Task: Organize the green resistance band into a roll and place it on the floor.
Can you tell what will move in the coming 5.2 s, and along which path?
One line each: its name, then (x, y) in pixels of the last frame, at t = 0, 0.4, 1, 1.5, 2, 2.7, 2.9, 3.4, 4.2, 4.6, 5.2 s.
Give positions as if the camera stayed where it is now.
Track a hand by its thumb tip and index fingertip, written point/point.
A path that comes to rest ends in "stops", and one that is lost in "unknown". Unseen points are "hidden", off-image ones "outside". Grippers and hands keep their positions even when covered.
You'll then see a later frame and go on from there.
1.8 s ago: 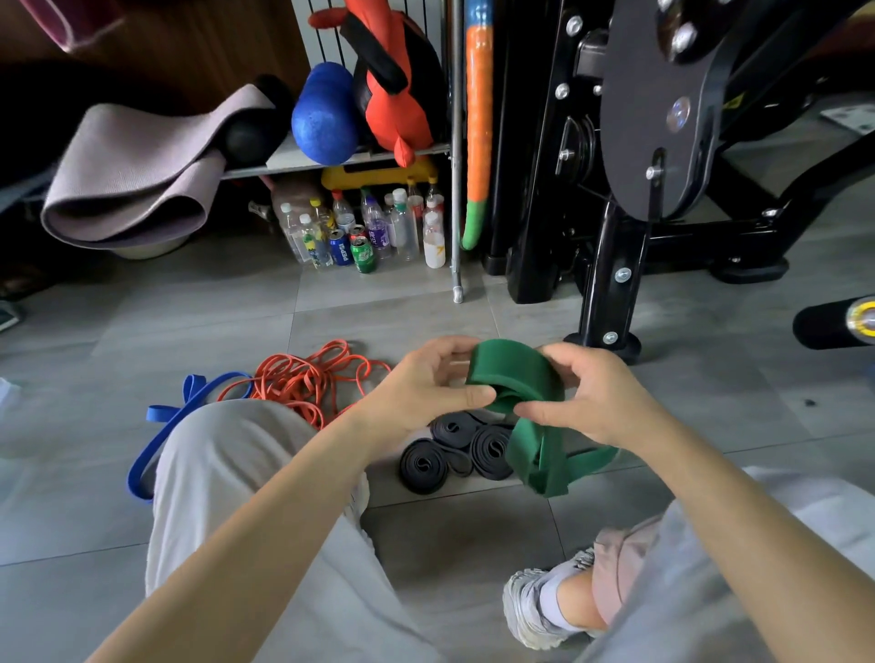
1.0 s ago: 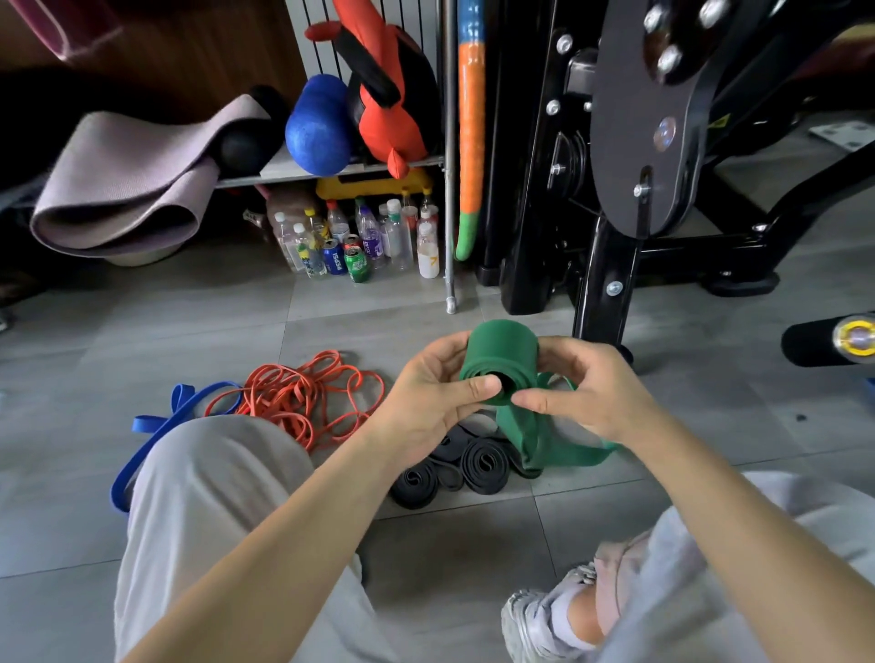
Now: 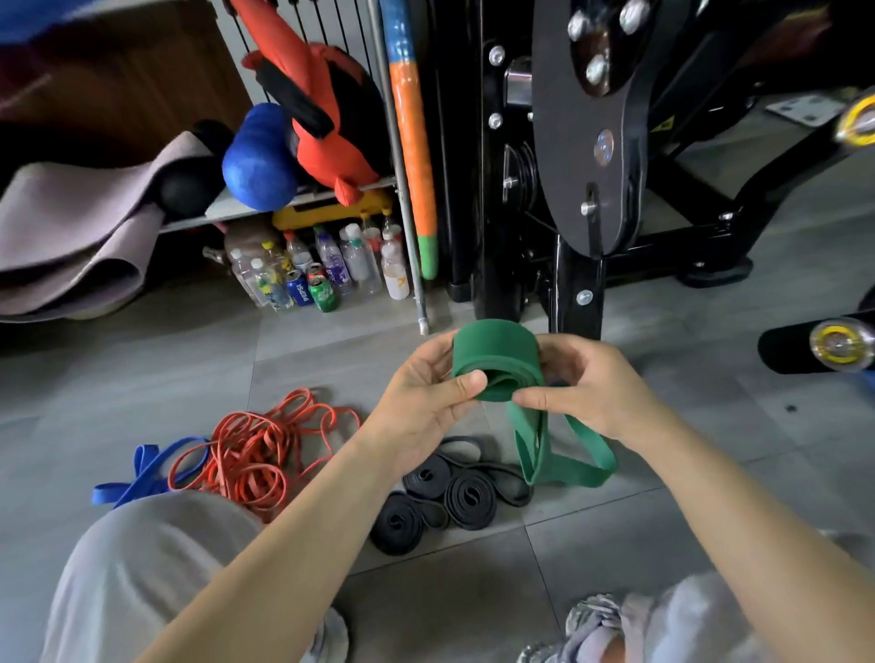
green resistance band: (499, 364) (515, 392) (535, 325) (534, 382) (537, 298) (377, 251) (338, 361) (339, 419) (376, 384) (386, 421) (358, 397)
left hand: (487, 381)/(487, 337) (507, 404)/(515, 351) (524, 342)/(512, 300) (535, 399)/(538, 341) (528, 306)/(527, 262) (364, 278)/(370, 178) (302, 399)/(320, 304) (316, 432)/(310, 335) (364, 401)/(369, 358) (384, 446)/(388, 373) (343, 414)/(342, 362)
right hand: (512, 402)/(511, 348) (519, 418)/(519, 394) (552, 379)/(550, 310) (542, 417)/(539, 366) (560, 354)/(571, 292) (424, 340)/(410, 256) (387, 413)/(368, 343) (360, 457)/(352, 394) (402, 427)/(402, 364) (380, 456)/(376, 393) (389, 446)/(389, 377)

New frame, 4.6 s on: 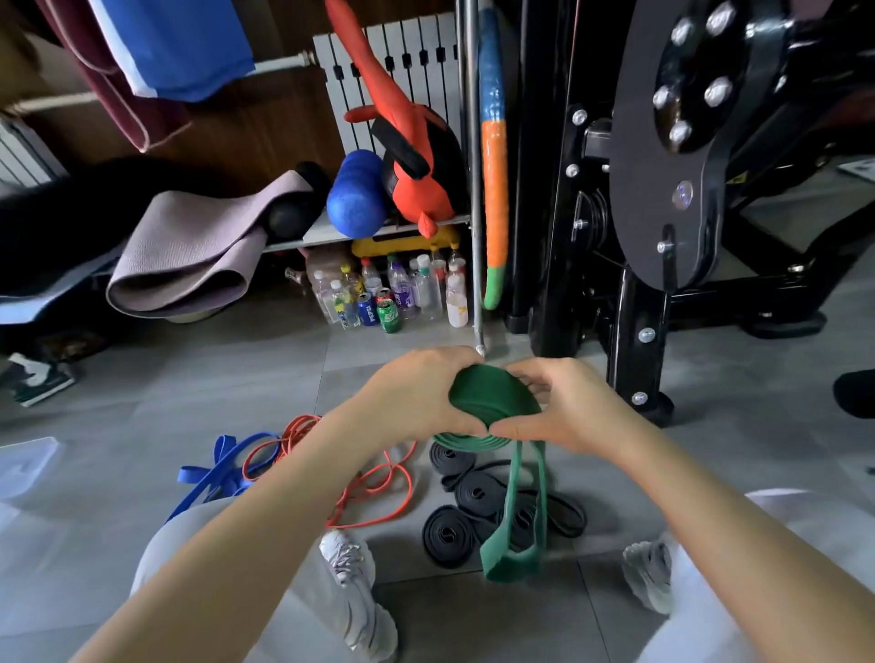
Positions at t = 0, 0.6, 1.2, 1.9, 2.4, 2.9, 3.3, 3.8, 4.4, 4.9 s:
green resistance band: (489, 406) (475, 380) (471, 405) (481, 422) (460, 384) (469, 420) (465, 423) (479, 434) (465, 420) (472, 444)
left hand: (488, 426)/(491, 368) (464, 391)/(462, 351) (468, 418)/(471, 366) (469, 441)/(495, 352) (451, 394)/(431, 326) (468, 441)/(488, 350) (464, 422)/(478, 358) (470, 436)/(446, 385) (447, 426)/(440, 372) (473, 450)/(469, 357)
right hand: (486, 432)/(481, 383) (496, 423)/(500, 366) (490, 450)/(489, 387) (491, 437)/(487, 373) (505, 424)/(502, 347) (492, 431)/(482, 373) (498, 447)/(487, 376) (513, 440)/(499, 378) (495, 447)/(488, 379) (489, 448)/(479, 395)

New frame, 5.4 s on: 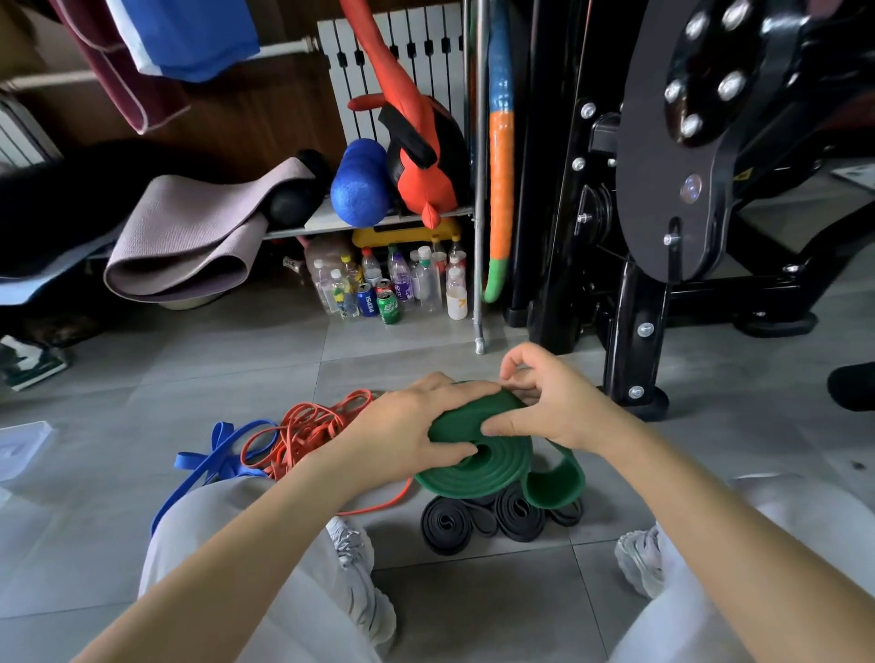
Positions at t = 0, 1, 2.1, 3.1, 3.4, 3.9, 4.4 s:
green resistance band: (477, 446) (457, 385) (535, 418) (515, 436) (511, 448) (508, 442) (508, 442)
left hand: (478, 445)/(505, 376) (453, 373)/(432, 317) (481, 430)/(483, 426) (502, 471)/(495, 471) (482, 452)/(476, 446) (375, 487)/(366, 467) (369, 507)/(369, 500)
right hand: (479, 432)/(499, 382) (474, 380)/(490, 341) (536, 418)/(559, 422) (520, 434)/(537, 431) (512, 442)/(538, 434) (429, 449)/(436, 435) (431, 447)/(436, 441)

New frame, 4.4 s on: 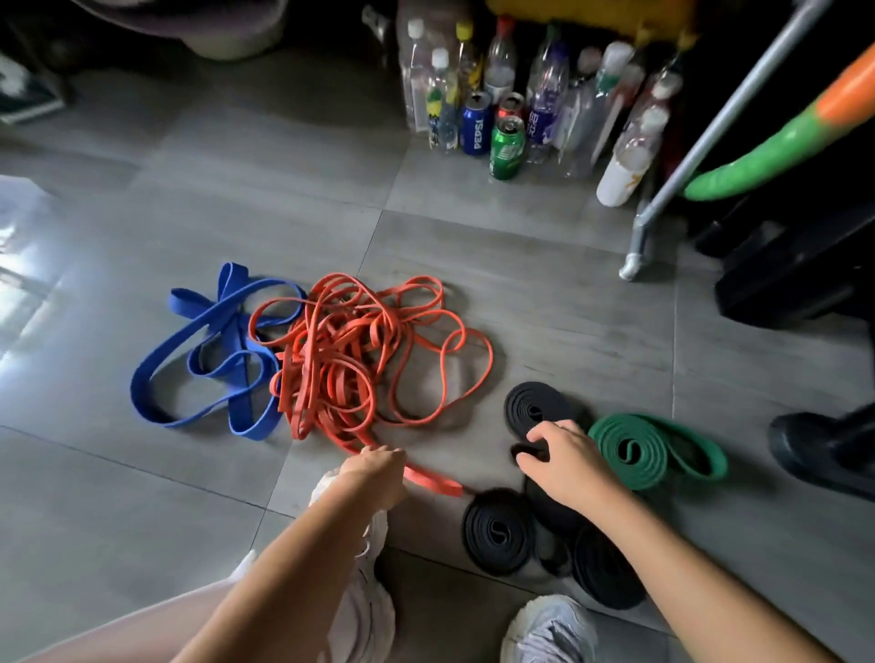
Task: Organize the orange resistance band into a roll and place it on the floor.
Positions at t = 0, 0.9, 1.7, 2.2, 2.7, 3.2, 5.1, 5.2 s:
orange resistance band: (342, 362) (344, 362) (333, 457) hidden (397, 499) (398, 14) hidden (170, 538)
left hand: (398, 481)/(401, 460) (447, 441)/(434, 436) unknown
right hand: (519, 450)/(528, 432) (535, 460)/(540, 444) (276, 560)/(247, 608) unknown

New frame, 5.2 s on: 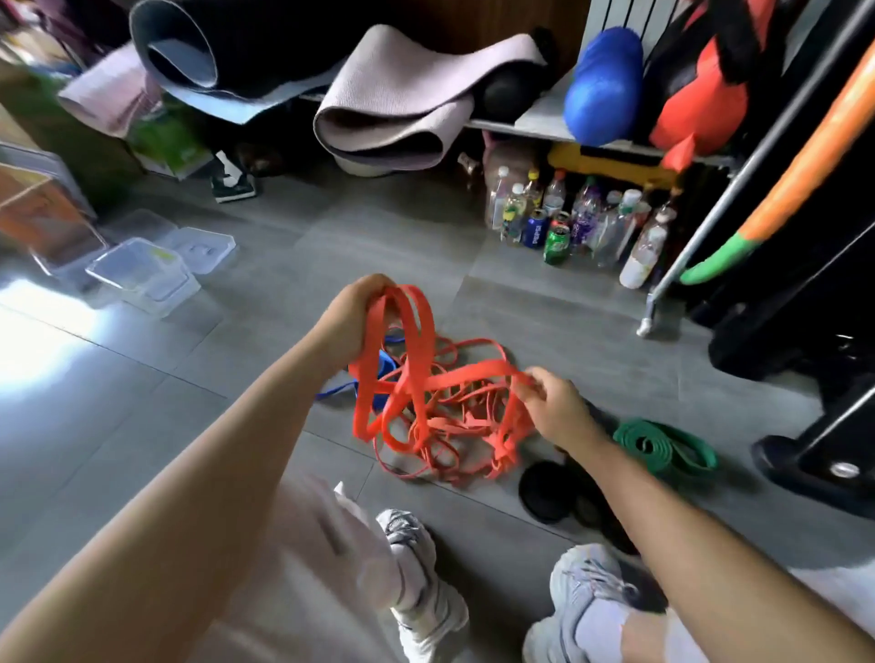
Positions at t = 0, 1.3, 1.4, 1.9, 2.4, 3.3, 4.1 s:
orange resistance band: (417, 380) (373, 349) (366, 345) (389, 388) (415, 382) (481, 403) (539, 426)
left hand: (390, 289)/(395, 308) (344, 288)/(355, 297) (339, 283)/(352, 296) (372, 362)/(372, 373) (367, 450)/(368, 449) (456, 378)/(459, 344) (504, 435)/(498, 437)
right hand: (512, 384)/(509, 391) (421, 452)/(410, 430) (394, 432)/(396, 413) (424, 372)/(420, 375) (482, 271)/(470, 286) (490, 398)/(502, 377) (611, 349)/(606, 340)

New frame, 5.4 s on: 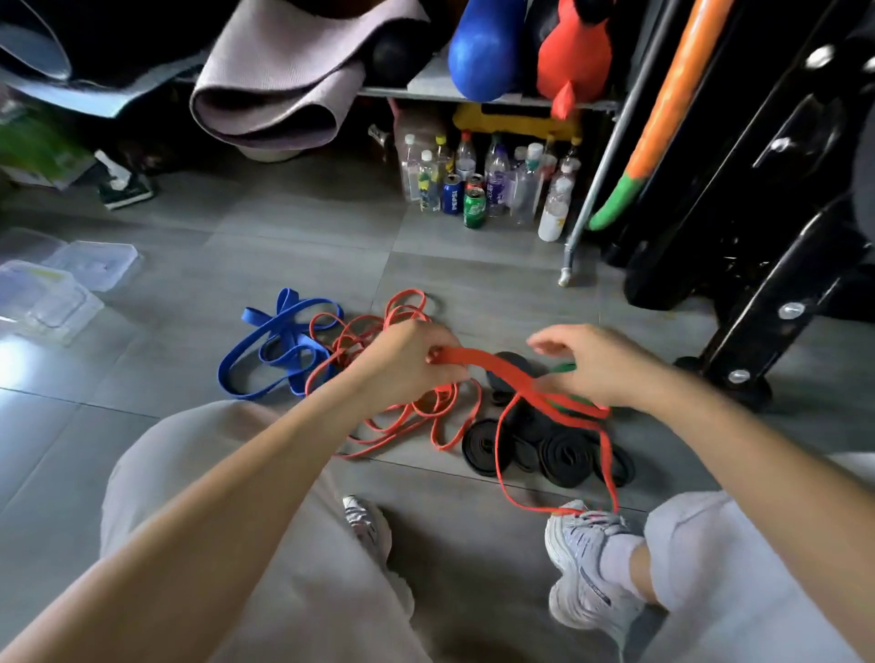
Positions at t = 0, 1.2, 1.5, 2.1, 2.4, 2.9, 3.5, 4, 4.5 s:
orange resistance band: (526, 394) (521, 398) (546, 378) (527, 388) (528, 390) (543, 385) (533, 387) (532, 334) (534, 332)
left hand: (465, 373)/(453, 367) (495, 359)/(507, 344) (464, 353)/(476, 344) (504, 364)/(504, 341) (510, 370)/(506, 330) (503, 352)/(508, 347) (519, 364)/(520, 345) (523, 324)/(527, 312) (509, 316)/(513, 297)
right hand: (528, 390)/(524, 343) (494, 373)/(502, 343) (533, 333)/(534, 326) (513, 364)/(516, 351) (514, 356)/(521, 352) (521, 359)/(521, 347) (509, 366)/(515, 360) (526, 321)/(523, 300) (526, 335)/(523, 316)

